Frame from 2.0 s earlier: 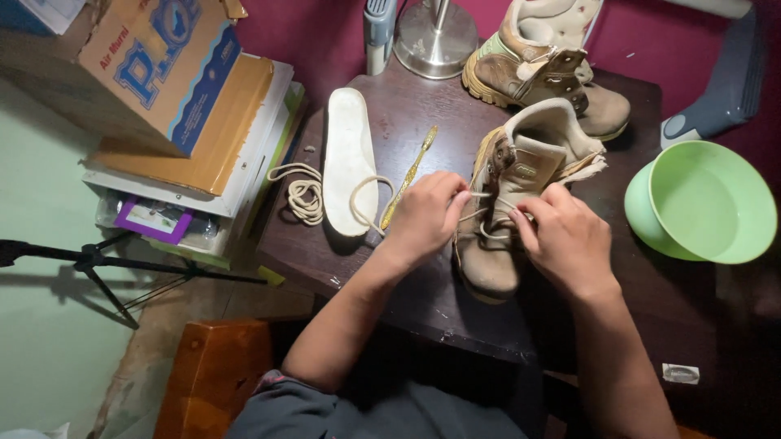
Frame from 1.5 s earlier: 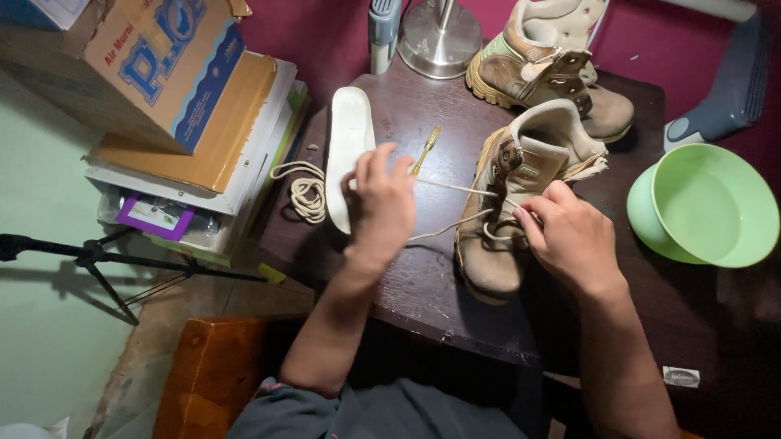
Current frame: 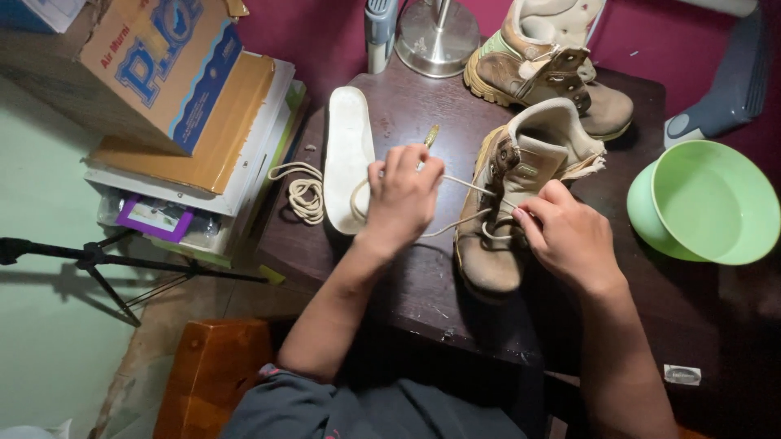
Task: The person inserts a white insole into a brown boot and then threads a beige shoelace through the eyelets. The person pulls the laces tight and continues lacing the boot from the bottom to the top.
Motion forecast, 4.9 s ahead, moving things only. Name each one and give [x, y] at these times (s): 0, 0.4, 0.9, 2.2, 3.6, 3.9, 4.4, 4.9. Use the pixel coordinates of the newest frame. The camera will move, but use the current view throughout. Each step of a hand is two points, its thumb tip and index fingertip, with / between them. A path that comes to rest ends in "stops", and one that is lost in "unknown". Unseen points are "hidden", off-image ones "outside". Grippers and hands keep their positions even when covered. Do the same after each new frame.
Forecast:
brown boot: [519, 195] [519, 196] [517, 194] [527, 197] [534, 195] stops
beige shoelace: [470, 205] [461, 201] [483, 213] [512, 257] [523, 227] [533, 227] [540, 223] [537, 220]
left hand: [439, 178]/[436, 177] [373, 154]/[370, 153] [473, 192]/[473, 191] [474, 244]/[470, 238] [517, 199]/[517, 209] [531, 201]/[528, 217] [538, 200]/[539, 210] [536, 208]/[531, 205]
right hand: [520, 216]/[522, 213] [521, 217]/[522, 215] [516, 216]/[518, 211] outside [535, 207]/[569, 190] [558, 213]/[578, 194] [553, 215]/[576, 191] [600, 217]/[622, 209]

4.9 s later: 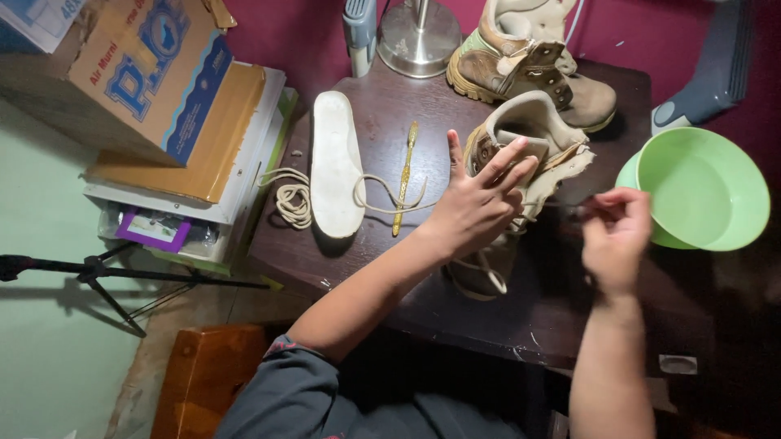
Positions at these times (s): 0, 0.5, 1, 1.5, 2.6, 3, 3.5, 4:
beige shoelace: [525, 213] [538, 208] [535, 217] [540, 211] [527, 213] [551, 208] [541, 216] hidden
left hand: [519, 200]/[514, 198] [522, 209]/[520, 209] [522, 208]/[522, 196] [525, 212]/[516, 203] [512, 220]/[508, 211] [512, 209]/[504, 207] [455, 226]/[456, 219] [511, 182]/[478, 167]
right hand: [587, 207]/[607, 198] [660, 222]/[666, 202] [572, 215]/[579, 213] [586, 220]/[593, 227] [549, 215]/[555, 202] [676, 227]/[671, 235] [674, 359]/[664, 319] unknown

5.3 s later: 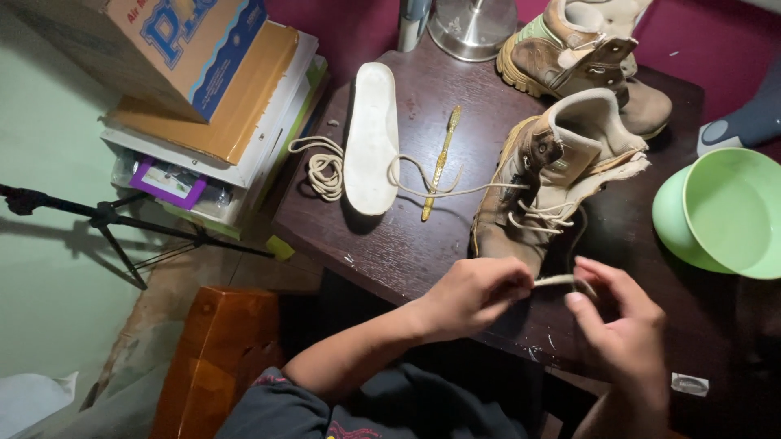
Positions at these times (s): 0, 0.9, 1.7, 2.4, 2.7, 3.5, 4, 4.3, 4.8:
brown boot: [552, 185] [543, 191] [563, 197] [565, 200] [563, 192] [564, 191] [569, 192] [583, 185] [587, 184]
beige shoelace: [549, 224] [532, 211] [550, 219] [569, 237] [564, 221] [563, 219] [583, 223] [596, 206] [596, 198]
left hand: [527, 293]/[530, 288] [511, 156]/[506, 152] [535, 185]/[530, 162] [543, 200]/[542, 198] [546, 198]/[545, 190] [550, 190]/[573, 152] [590, 194]/[572, 177] [597, 163]/[576, 145] [596, 143]/[573, 135]
right hand: [574, 294]/[576, 269] [561, 199]/[559, 196] [570, 177]/[564, 171] [590, 217]/[591, 211] [562, 220]/[569, 216] [567, 220]/[570, 221] [581, 225]/[585, 218] [602, 213]/[617, 225] [598, 201]/[623, 223]

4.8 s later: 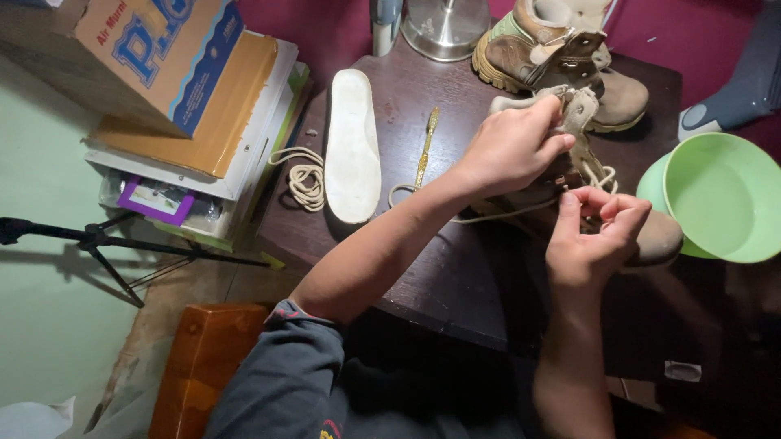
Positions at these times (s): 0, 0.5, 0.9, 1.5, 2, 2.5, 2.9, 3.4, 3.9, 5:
brown boot: [566, 178] [562, 181] [559, 183] [556, 192] [553, 199] [541, 206] [536, 212] [526, 214] stops
beige shoelace: [574, 193] [569, 193] [581, 193] [547, 215] [579, 225] [549, 244] [540, 248] [515, 242] [501, 240] [516, 234]
left hand: [571, 138]/[548, 130] [574, 144]/[551, 134] [579, 160]/[555, 144] [580, 180]/[568, 148] [575, 206]/[586, 180] [542, 227]/[539, 218] [497, 200]/[492, 196] [464, 181]/[461, 183] [445, 172]/[439, 172] [504, 207]/[506, 195]
right hand: [576, 196]/[601, 217] [569, 193]/[597, 220] [567, 202]/[598, 222] [556, 206]/[566, 210] [563, 215]/[570, 225] [571, 231]/[569, 225] [559, 282]/[578, 257] [519, 297]/[622, 254] [502, 290]/[563, 250] [532, 249]/[532, 222]

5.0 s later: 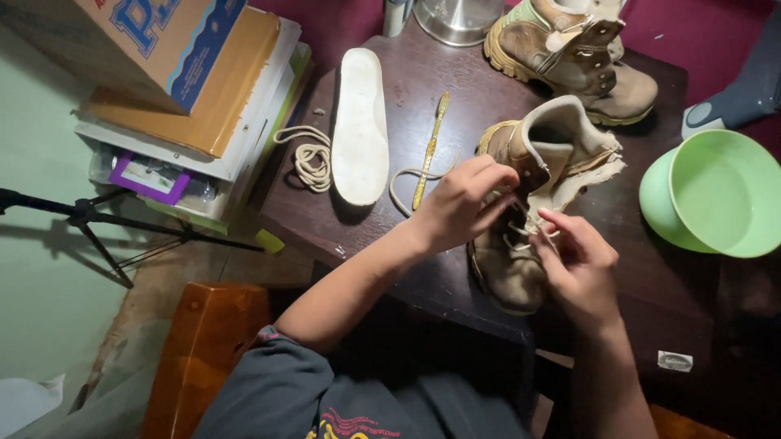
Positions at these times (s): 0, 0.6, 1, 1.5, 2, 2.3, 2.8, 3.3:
beige shoelace: [525, 222] [539, 225] [514, 241] [495, 198] [500, 198] [513, 208] stops
left hand: [514, 194]/[517, 182] [500, 186]/[496, 188] [489, 174]/[486, 178] [412, 80]/[413, 87] [423, 140]/[438, 123] [496, 177]/[494, 177] [492, 169]/[489, 176] [491, 175]/[486, 168]
right hand: [539, 237]/[541, 210] [648, 266]/[629, 240] [548, 277]/[545, 241] [516, 260]/[568, 231] [510, 243]/[536, 213] [519, 219]/[529, 213] [498, 219]/[532, 193] [499, 224]/[562, 191]

